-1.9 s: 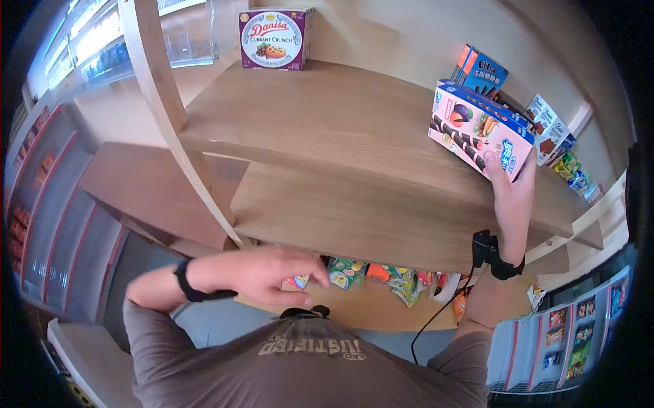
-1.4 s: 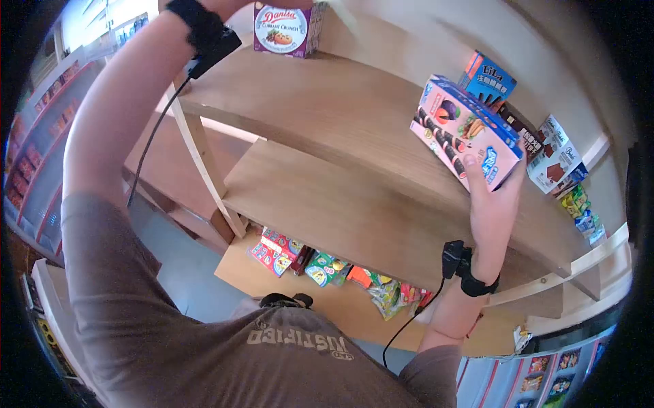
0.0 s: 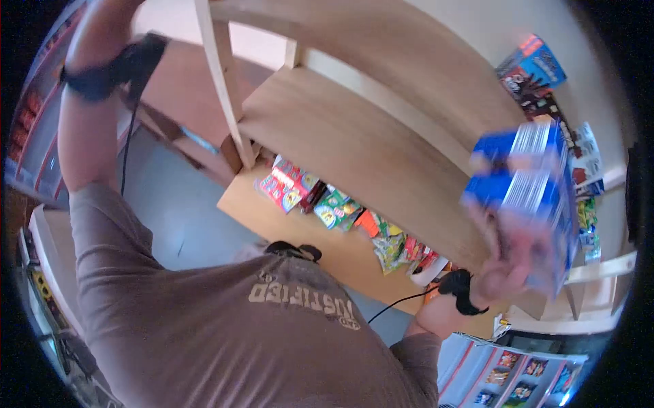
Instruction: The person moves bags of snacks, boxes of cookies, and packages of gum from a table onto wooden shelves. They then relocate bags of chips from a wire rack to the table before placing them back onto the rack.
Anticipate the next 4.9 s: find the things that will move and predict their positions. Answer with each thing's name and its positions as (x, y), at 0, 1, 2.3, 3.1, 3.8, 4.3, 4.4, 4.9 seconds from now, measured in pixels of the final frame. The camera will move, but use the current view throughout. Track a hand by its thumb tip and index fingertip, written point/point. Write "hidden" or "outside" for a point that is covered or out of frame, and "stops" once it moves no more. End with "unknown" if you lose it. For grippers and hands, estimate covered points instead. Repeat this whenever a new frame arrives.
pair of pink and blue Oreo boxes: hidden (312, 233) (254, 162) stops
purple Danisa cookie box: hidden (239, 198) (234, 182) (250, 201) stops
light blue chocolate stick boxes: (531, 69) (531, 69) (531, 69) (531, 73) (556, 88) (320, 243) (322, 229) (303, 242)

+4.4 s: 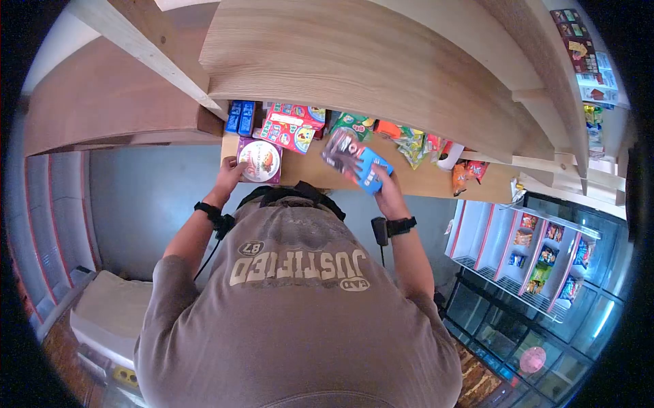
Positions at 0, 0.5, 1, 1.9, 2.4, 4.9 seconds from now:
light blue chocolate stick boxes: (357, 161) (335, 176) (317, 164) stops
left hand: (245, 163)/(238, 158) (247, 165)/(237, 161) (248, 166)/(247, 167) (619, 173)/(626, 156) unknown
right hand: (375, 167)/(373, 159) (347, 169)/(341, 168) (350, 182)/(346, 187) (411, 182)/(404, 184) (544, 225)/(549, 210) unknown

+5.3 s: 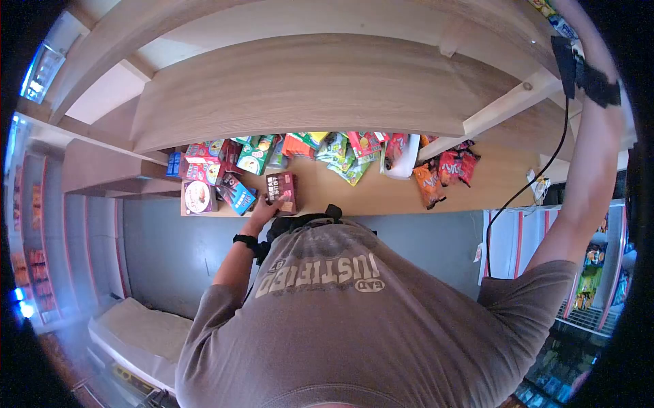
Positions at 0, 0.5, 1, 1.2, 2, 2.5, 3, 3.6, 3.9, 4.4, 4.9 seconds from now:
pair of white chocolate biscuit boxes: hidden (574, 60) (387, 158) (353, 179) (329, 188) (323, 183) stops
left hand: (284, 199)/(274, 195) (283, 200)/(270, 197) (283, 193)/(269, 188) (289, 191)/(276, 183) (286, 199)/(275, 193) (284, 202)/(279, 195) (284, 208)/(278, 198) (392, 179)/(410, 152) unknown

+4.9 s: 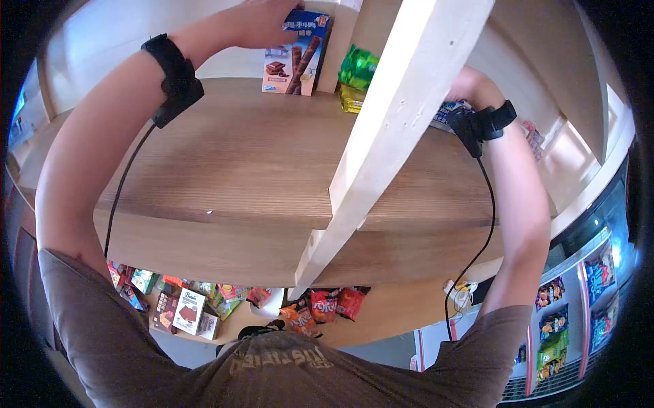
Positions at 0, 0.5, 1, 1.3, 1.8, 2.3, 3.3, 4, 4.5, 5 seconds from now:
pair of blue Oreo wafer roll boxes: (295, 53) (291, 52) (142, 62) (53, 218) (160, 325) (167, 296) stops
bunch of green and yellow biscuit packs: (362, 69) (368, 98) (359, 107) (359, 103) (372, 99) (460, 143) (256, 343) (229, 312) stops
yellow biscuit pack: (354, 99) (354, 99) (354, 99) (354, 99) (354, 99) (354, 99) (354, 99) (354, 99) (354, 99) (360, 86)
left hand: (292, 35)/(299, 2) (278, 45)/(273, 8) (88, 57)/(87, 27) (33, 270)/(33, 248) (147, 330)/(150, 326) (167, 311)/(166, 316) (164, 324)/(165, 326) (180, 345)/(184, 343) (193, 324)/(196, 320) (199, 326)/(199, 322)
right hand: (405, 102)/(402, 77) (410, 102)/(400, 77) (387, 113)/(378, 88) (389, 117)/(380, 92) (413, 122)/(405, 99) (480, 150)/(481, 125) (246, 349)/(257, 329) (256, 338)/(266, 326) (488, 167)/(506, 149) (374, 93)/(372, 61)

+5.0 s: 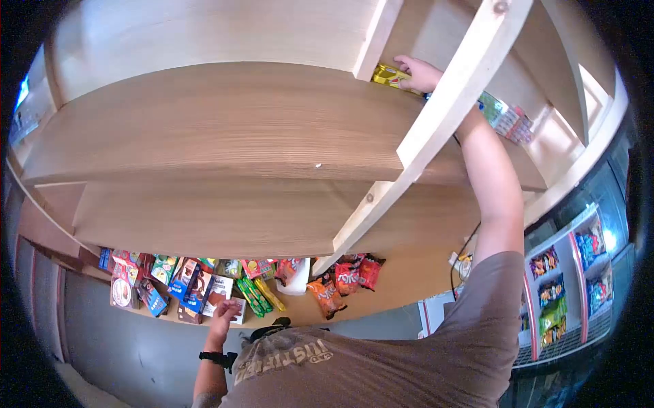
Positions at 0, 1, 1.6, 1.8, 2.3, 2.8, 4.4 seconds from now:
yellow biscuit pack: (394, 78) (501, 261) (211, 315) (204, 315) (174, 265) (175, 266) (189, 271)
left hand: (235, 308)/(234, 304) (214, 314)/(216, 309) (208, 329)/(209, 319) (196, 321)/(198, 319) (179, 281)/(171, 266) (178, 287)/(174, 276) (318, 351)/(323, 344)
right hand: (400, 83)/(397, 56) (512, 253)/(508, 222) (215, 311)/(218, 305) (225, 314)/(226, 308) (277, 330)/(276, 328) (333, 388)/(331, 390) (356, 405)/outside

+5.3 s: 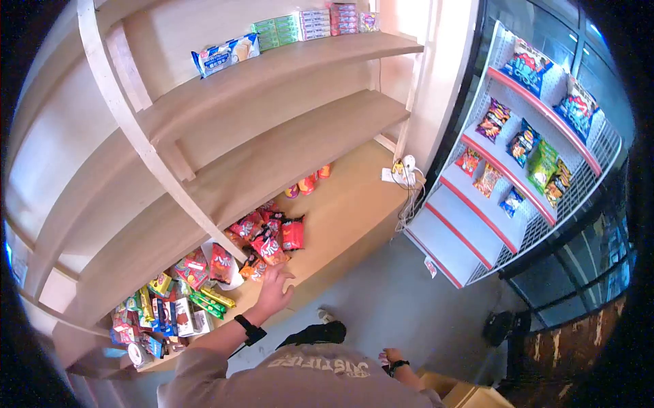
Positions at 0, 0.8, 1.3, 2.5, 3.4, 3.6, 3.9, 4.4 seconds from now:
blue and white wafer pack: (226, 55) (226, 55) (226, 55) (228, 57) (277, 306) (268, 310) (250, 298) (253, 301)
left hand: (291, 287)/(291, 276) (306, 175)/(308, 161) (263, 46)/(260, 27) (243, 64)/(227, 50) (281, 297)/(285, 303) (269, 299)/(274, 305) (252, 286)/(253, 297) (250, 292)/(251, 314)
right hand: (383, 350)/(381, 352) (375, 252)/(376, 259) (364, 208)/(366, 215) (364, 214)/(366, 221) (363, 211)/(364, 218) (363, 210)/(364, 217) (363, 211)/(365, 217) (363, 217)/(365, 223)

